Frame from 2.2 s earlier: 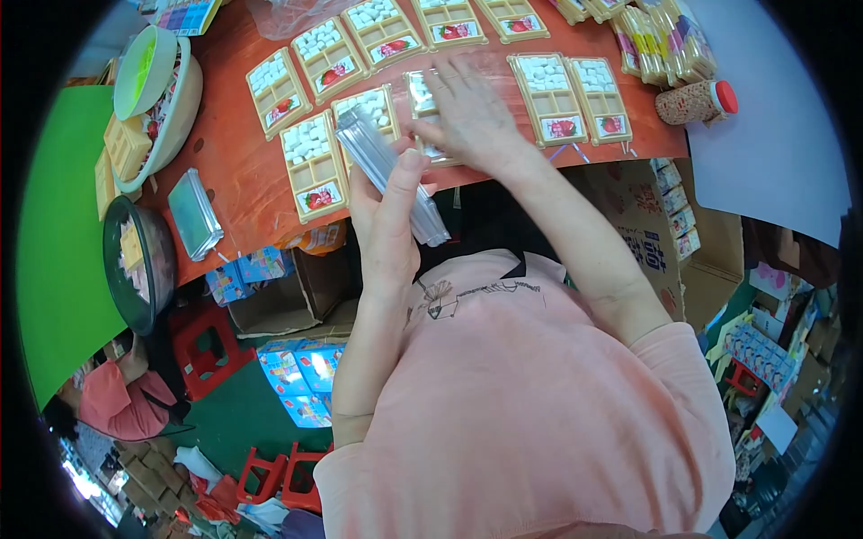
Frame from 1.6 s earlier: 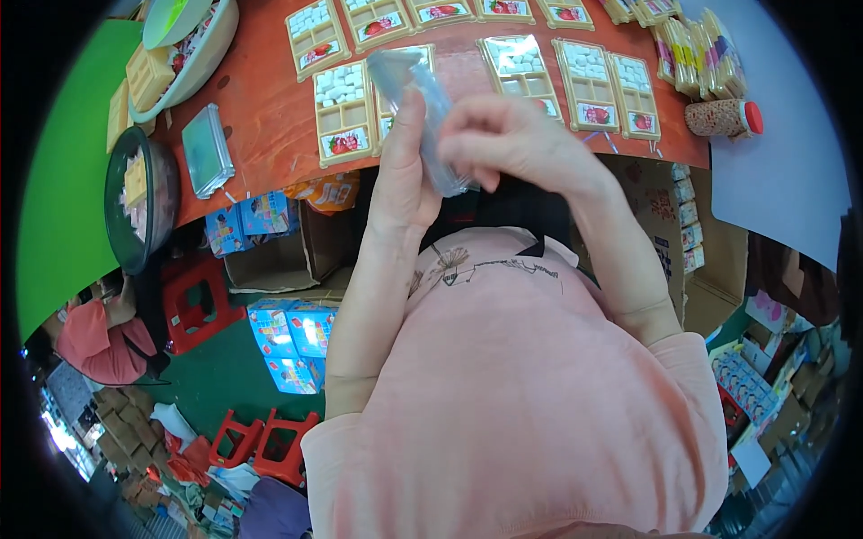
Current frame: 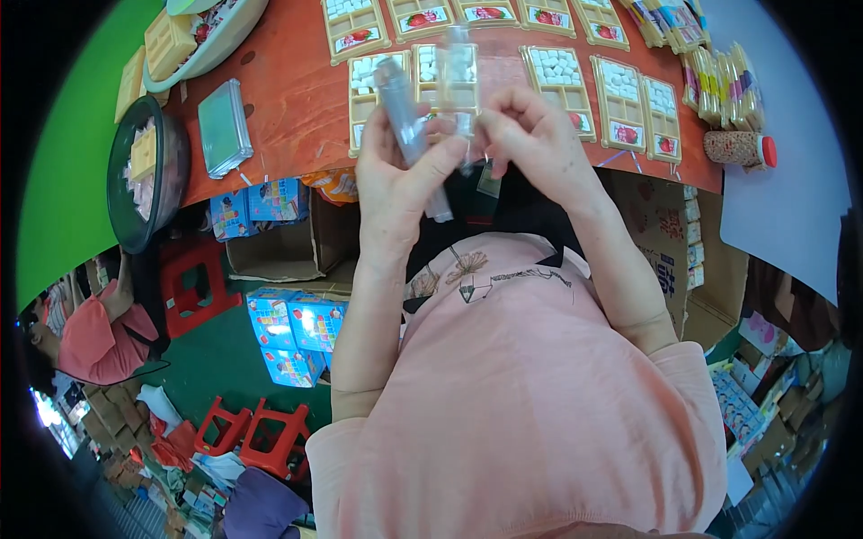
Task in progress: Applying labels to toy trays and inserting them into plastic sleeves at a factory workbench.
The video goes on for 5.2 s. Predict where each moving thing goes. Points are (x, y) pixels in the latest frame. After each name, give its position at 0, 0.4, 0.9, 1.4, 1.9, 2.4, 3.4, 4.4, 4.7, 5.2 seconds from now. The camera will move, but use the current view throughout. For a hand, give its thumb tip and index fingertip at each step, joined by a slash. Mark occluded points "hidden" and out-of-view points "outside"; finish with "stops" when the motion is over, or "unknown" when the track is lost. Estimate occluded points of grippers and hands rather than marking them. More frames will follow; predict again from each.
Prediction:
stack of clear plastic lids: (410, 135) (397, 149) (368, 131) (394, 112) (405, 96) (408, 118) (411, 131) (348, 161) (358, 155) (361, 152)
beige toy tray with white pieces: (442, 88) (442, 88) (442, 88) (442, 88) (442, 88) (456, 97) (492, 97) (501, 97) stops
clear plastic lid: (458, 94) (449, 158) (447, 95) (448, 90) (452, 87) (456, 98) (491, 97) (501, 97) stops
left hand: (453, 135)/(414, 100) (427, 140)/(431, 117) (396, 117)/(374, 105) (426, 98)/(405, 86) (437, 84)/(418, 72) (438, 104)/(414, 88) (436, 115)/(421, 105) (378, 145)/(358, 134) (380, 148)/(386, 133) (353, 125)/(392, 125)
right hand: (484, 113)/(479, 120) (479, 144)/(478, 154) (484, 100)/(484, 113) (481, 101)/(481, 113) (486, 84)/(502, 78) (437, 78)/(443, 47) (470, 98)/(474, 80) (394, 187)/(396, 199) (384, 190)/(384, 200) (382, 167)/(386, 181)

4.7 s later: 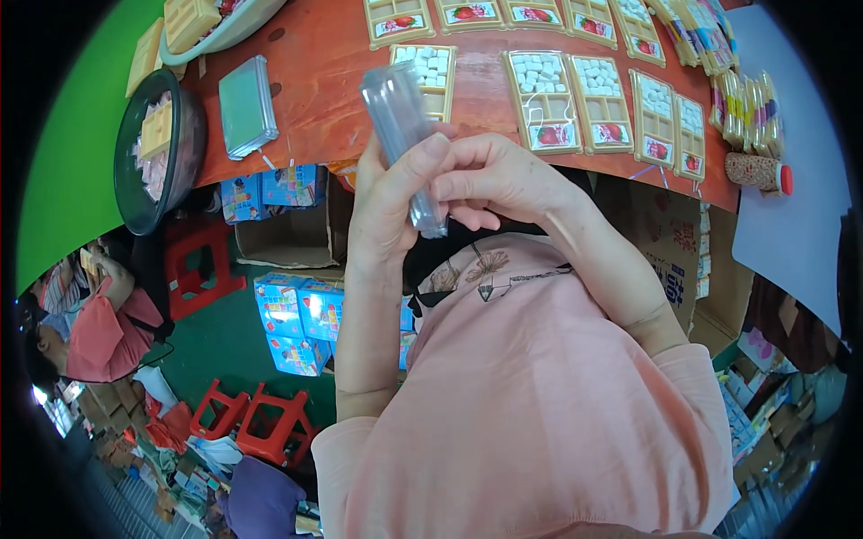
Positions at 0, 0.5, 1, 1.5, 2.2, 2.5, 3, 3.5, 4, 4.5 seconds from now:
stack of clear plastic lids: (405, 146) (408, 142) (337, 117) (341, 111) (415, 140) (350, 162) (378, 177) (394, 170) (387, 159) (528, 112)
beige toy tray with white pieces: (430, 84) (430, 84) (430, 84) (430, 84) (430, 84) (398, 107) (426, 119) (432, 96) stops
clear plastic lid: hidden hidden (428, 110) (427, 106) (421, 67) (405, 107) (435, 118) (433, 96) stops
left hand: (434, 141)/(432, 125) (405, 114)/(439, 117) (347, 90)/(356, 94) (385, 99)/(330, 84) (448, 155)/(407, 115) (369, 142)/(354, 135) (396, 161)/(377, 146) (417, 154)/(394, 135) (408, 139)/(392, 131) (558, 101)/(542, 92)
right hand: (433, 185)/(430, 195) (431, 160)/(432, 175) (463, 103)/(462, 114) (458, 106)/(459, 117) (448, 99)/(447, 73) (395, 98)/(400, 53) (406, 108)/(406, 60) (417, 112)/(424, 86) (435, 122)/(433, 74) (569, 95)/(578, 66)

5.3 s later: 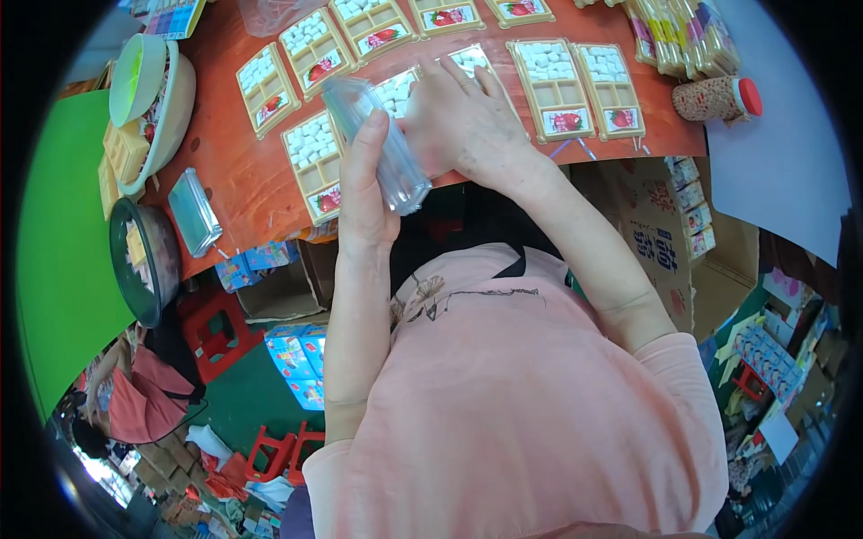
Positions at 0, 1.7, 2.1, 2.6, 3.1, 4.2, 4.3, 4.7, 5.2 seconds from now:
stack of clear plastic lids: (378, 143) (469, 42) (492, 45) outside outside (385, 19) (390, 21) (382, 17) (386, 3)
beige toy tray with white pieces: (483, 84) (551, 83) stops
clear plastic lid: hidden (517, 25) (523, 73) outside outside outside stops
left hand: (373, 113)/(411, 122) (495, 21)/(526, 44) (531, 40)/(514, 33) outside outside outside/(417, 3) outside/(420, 7) outside/(406, 2) outside
right hand: (426, 118)/(417, 81) (523, 54)/(497, 61) (526, 55)/(511, 64) outside outside (412, 21)/(406, 38) (417, 22)/(408, 37) outside/(469, 1) outside

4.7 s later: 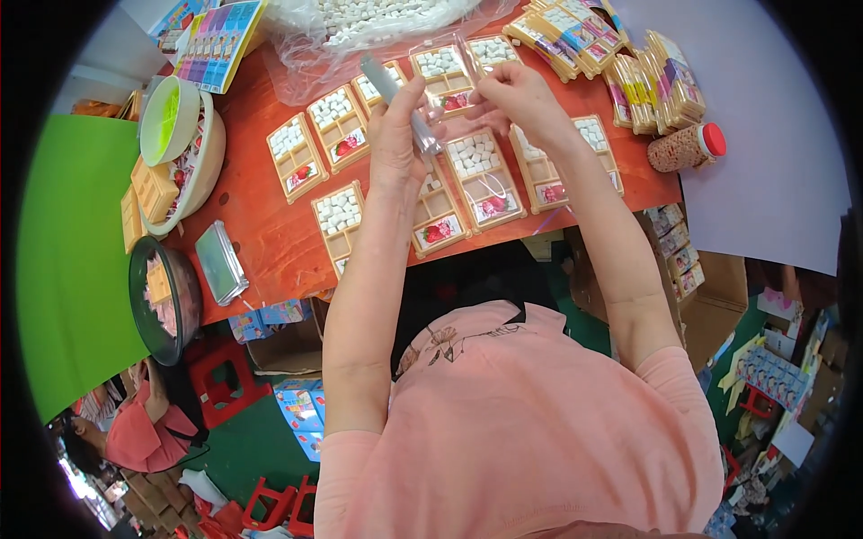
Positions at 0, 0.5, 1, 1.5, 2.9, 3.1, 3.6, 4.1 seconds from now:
stack of clear plastic lids: (401, 105) (402, 89) (397, 93) (381, 108) (415, 104) (413, 100) (410, 100) (426, 99)
clear plastic lid: (452, 75) (442, 82) (447, 82) hidden (436, 85) (440, 80) (448, 84) (441, 73)
left hand: (417, 78)/(419, 91) (418, 65)/(414, 79) (418, 72)/(406, 78) (400, 85)/(392, 92) (431, 78)/(429, 83) (433, 78)/(428, 86) (431, 76)/(414, 84) (445, 77)/(449, 88)
right hand: (471, 85)/(471, 89) (471, 72)/(468, 74) (456, 44)/(459, 45) (439, 48)/(447, 44) (448, 87)/(449, 80) (467, 78)/(466, 69) (469, 81)/(472, 72) (448, 81)/(442, 67)

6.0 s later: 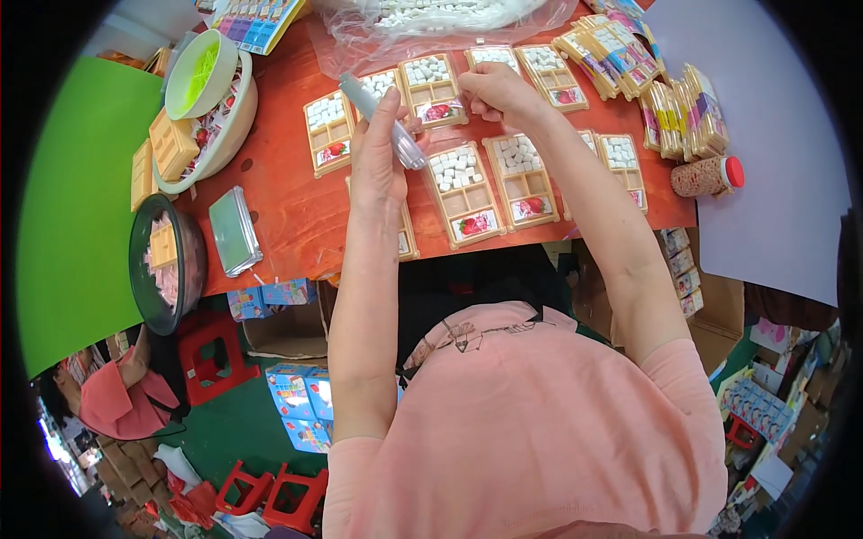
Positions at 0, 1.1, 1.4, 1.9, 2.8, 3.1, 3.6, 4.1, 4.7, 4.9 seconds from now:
stack of clear plastic lids: (383, 121) (402, 110) (395, 118) (386, 131) (319, 136) (354, 120) (355, 123) (332, 151) (313, 179) (301, 185)
left hand: (395, 91)/(398, 105) (413, 79)/(425, 90) (369, 85)/(394, 88) (369, 105)/(417, 112) (316, 108)/(331, 118) (358, 92)/(371, 105) (360, 91)/(376, 107) (281, 130)/(332, 118) (287, 158)/(344, 150) (282, 166)/(327, 157)
right hand: (457, 82)/(461, 88) (434, 82)/(422, 65) (428, 73)/(421, 57) (401, 140)/(406, 154) (407, 103)/(412, 115) (409, 105)/(411, 117) (389, 102)/(391, 93) (379, 96)/(372, 77) (329, 196)/(332, 205) (317, 201)/(323, 205)

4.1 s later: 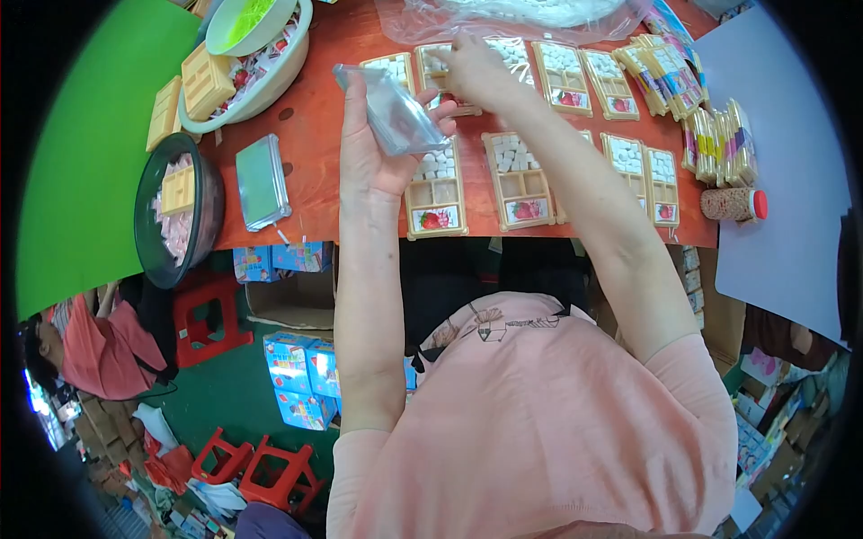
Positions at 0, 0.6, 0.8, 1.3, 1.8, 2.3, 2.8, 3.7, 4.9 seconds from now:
stack of clear plastic lids: (394, 112) (375, 135) (358, 140) (324, 118) (364, 108) (354, 126) (260, 165) (238, 165) (258, 167)
left hand: (350, 78)/(394, 80) (356, 105)/(409, 112) (347, 114)/(386, 117) (324, 88)/(338, 103) (378, 77)/(386, 94) (362, 99)/(372, 110) (291, 166)/(229, 170) (257, 166)/(229, 169) (296, 137)/(285, 131)
right hand: (440, 69)/(434, 50) (391, 154)/(390, 166) (375, 158)/(378, 165) (413, 87)/(414, 101) (415, 102)/(417, 110) (386, 88)/(383, 73) (381, 87)/(376, 71) (526, 180)/(511, 154) (650, 165)/(645, 147)

